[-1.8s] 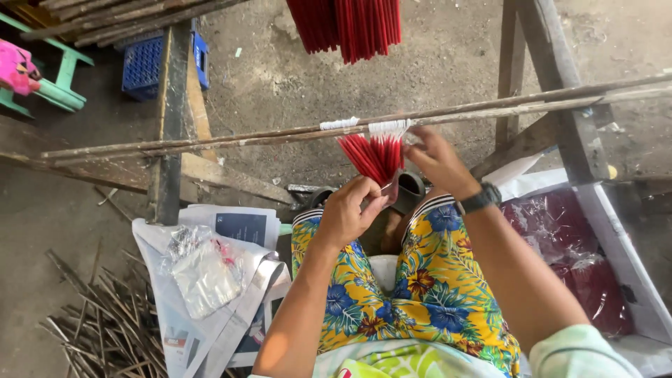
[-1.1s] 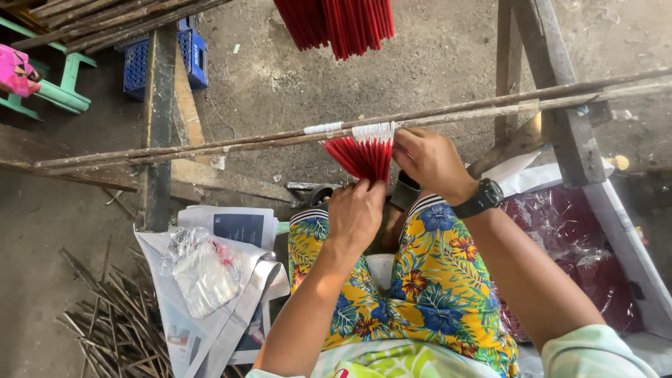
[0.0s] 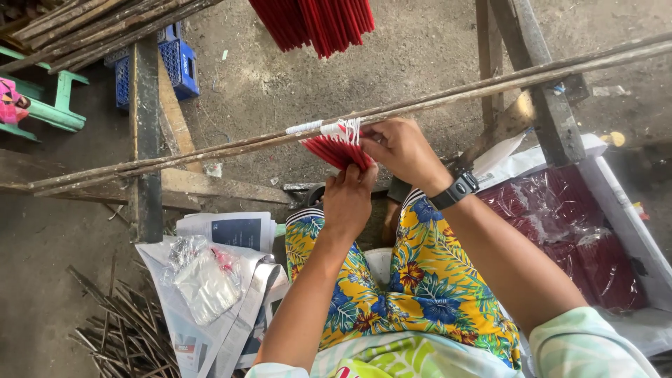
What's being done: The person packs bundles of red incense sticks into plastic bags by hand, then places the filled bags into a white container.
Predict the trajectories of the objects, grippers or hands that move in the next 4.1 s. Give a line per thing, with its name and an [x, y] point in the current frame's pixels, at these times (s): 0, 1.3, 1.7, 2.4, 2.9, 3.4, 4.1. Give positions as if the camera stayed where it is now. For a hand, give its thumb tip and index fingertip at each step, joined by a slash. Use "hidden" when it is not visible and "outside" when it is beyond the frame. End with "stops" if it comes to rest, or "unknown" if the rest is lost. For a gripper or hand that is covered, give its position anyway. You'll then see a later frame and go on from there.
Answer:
bundle of red sticks in a clear bag: [342, 151] [342, 150] [343, 149] [345, 145] [331, 156] [352, 345] hidden
long thin wooden rod: [341, 119] [341, 119] [341, 119] [341, 119] [328, 111] [281, 312] outside
long thin wooden rod: [341, 127] [341, 127] [341, 127] [341, 127] [328, 119] [268, 330] outside
left hand: [366, 179]/[372, 169] [368, 180]/[376, 176] [370, 180]/[379, 171] [328, 146]/[333, 147] [262, 141]/[253, 127] [279, 344]/[249, 356] outside
right hand: [363, 142]/[363, 139] [376, 166]/[368, 151] [374, 163]/[370, 155] [365, 128]/[364, 118] [361, 128]/[367, 134] [418, 351]/[422, 358] outside

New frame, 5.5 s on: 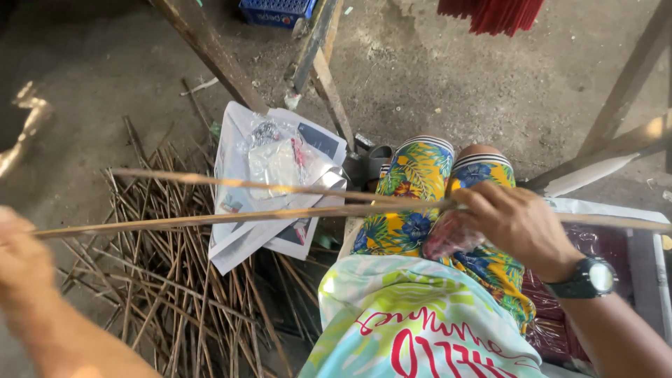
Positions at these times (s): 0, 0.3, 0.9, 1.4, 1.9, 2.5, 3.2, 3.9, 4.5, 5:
bundle of red sticks in a clear bag: [454, 233] [458, 229] [439, 239] [455, 230] [459, 221] [467, 224] [461, 213] [491, 226] [557, 294] [588, 326]
long thin wooden rod: [304, 213] [66, 154] hidden hidden hidden hidden hidden hidden hidden hidden
long thin wooden rod: [394, 201] [405, 168] [355, 205] [143, 178] hidden hidden hidden hidden hidden hidden
left hand: [5, 222]/[26, 232] outside [354, 216]/[329, 205] [28, 245]/[24, 255] [455, 247]/[441, 213] [461, 222]/[450, 221] [457, 229]/[444, 173] [463, 200]/[468, 175] [432, 228]/[429, 208] [443, 217]/[440, 202]
right hand: [459, 221]/[457, 200] [484, 209]/[489, 196] [442, 220]/[446, 211] [472, 213]/[479, 190] [479, 217]/[475, 205] [477, 205]/[476, 198] [456, 229]/[460, 243] [462, 237]/[474, 241] unknown

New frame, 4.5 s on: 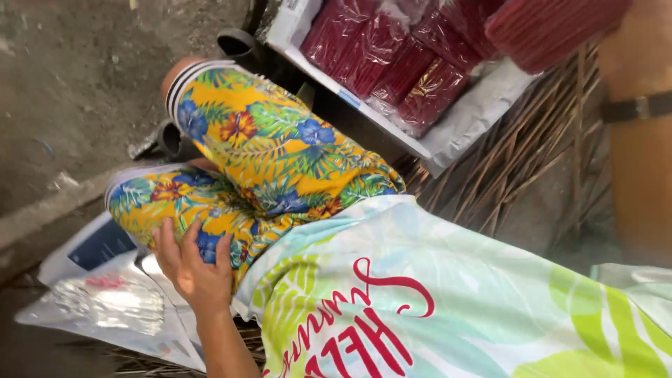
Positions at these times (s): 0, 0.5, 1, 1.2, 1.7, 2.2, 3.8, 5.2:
bundle of red sticks in a clear bag: [365, 142] [439, 70] [408, 68] [397, 69] [396, 74] hidden hidden hidden
left hand: [224, 235]/[197, 223] [223, 200]/[203, 188] [217, 201]/[198, 189] [214, 201]/[194, 189] [207, 212]/[183, 200] outside [70, 293]/[75, 291] outside

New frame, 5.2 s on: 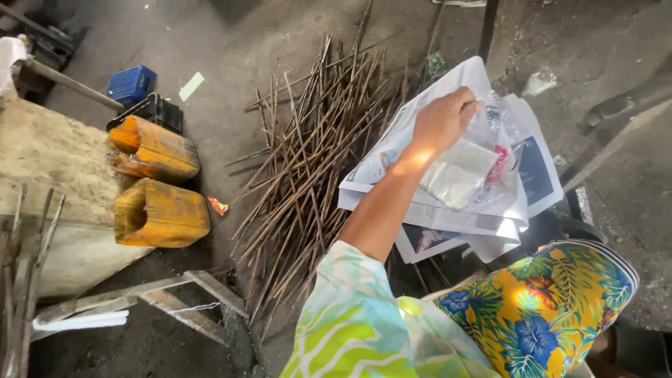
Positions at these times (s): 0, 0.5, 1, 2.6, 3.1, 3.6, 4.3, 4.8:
clear plastic bag: [478, 136] [470, 108] [491, 187] [614, 346] [609, 292] outside outside outside
left hand: [477, 107]/[469, 110] [472, 40]/[454, 50] [529, 142]/[506, 154] [490, 214]/[481, 193] outside outside outside outside

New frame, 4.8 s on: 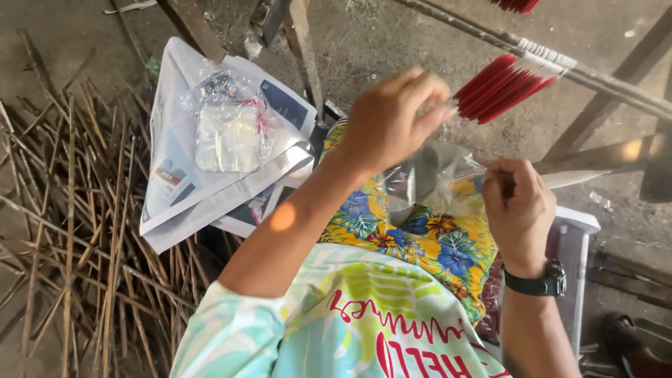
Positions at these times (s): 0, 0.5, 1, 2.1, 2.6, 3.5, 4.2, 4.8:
clear plastic bag: [433, 178] [442, 183] [443, 186] [414, 185] [417, 177] [422, 166] [430, 153] [441, 135]
bundle of red sticks with white ends: [506, 88] [488, 98] [511, 81] [467, 94] [467, 102] [459, 92] [456, 87] [457, 84]
bundle of red sticks with white ends: [494, 76] [476, 83] [536, 46] stops
long thin wooden rod: [536, 61] [506, 57] [456, 39] stops
long thin wooden rod: [536, 53] [512, 46] outside stops
left hand: [452, 114]/[439, 101] [455, 39]/[465, 18] [506, 47]/[493, 60] [494, 94]/[492, 96] [482, 116]/[479, 117] [476, 101]/[470, 93] [448, 117]/[444, 105] [438, 124]/[432, 123]
right hand: [495, 181]/[489, 174] [504, 186]/[501, 183] [477, 182]/[473, 179] [464, 182]/[460, 183] [454, 159]/[449, 162] [446, 155]/[447, 154] [466, 134]/[465, 134] [467, 137]/[465, 129]

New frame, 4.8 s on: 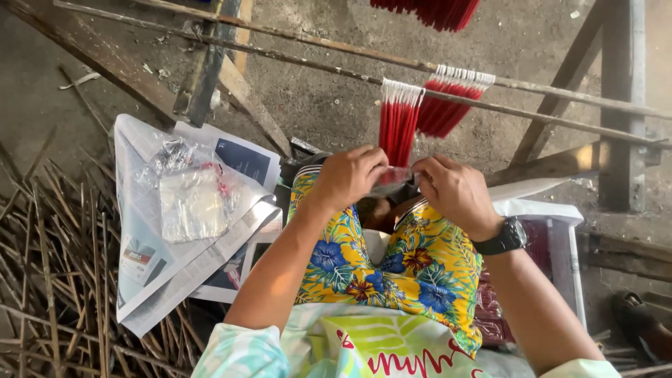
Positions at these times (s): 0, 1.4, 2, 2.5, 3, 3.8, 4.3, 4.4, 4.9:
clear plastic bag: [393, 181] [437, 165] [423, 162] [420, 166] [413, 169] [417, 171] [414, 180] [414, 183] [403, 191]
bundle of red sticks with white ends: [398, 128] [444, 136] [439, 130] [434, 120] [430, 130] [430, 125] [436, 126] stops
bundle of red sticks with white ends: [449, 103] [395, 128] [414, 136] [417, 117] [405, 125] [406, 114] [400, 122] [400, 122] [389, 127]
left hand: [387, 171]/[382, 170] [412, 138]/[401, 120] [419, 155]/[425, 146] [426, 130]/[426, 122] [413, 144]/[408, 136] [415, 112]/[401, 110] [420, 115]/[403, 117] [420, 117]/[405, 119] [418, 129]/[404, 126]
right hand: [419, 178]/[416, 170] [448, 178]/[443, 174] [419, 179]/[420, 176] [414, 181]/[413, 174] [416, 184]/[409, 175] [408, 200]/[402, 175] [419, 207]/[403, 175] [421, 206]/[404, 176] [415, 177]/[416, 174]

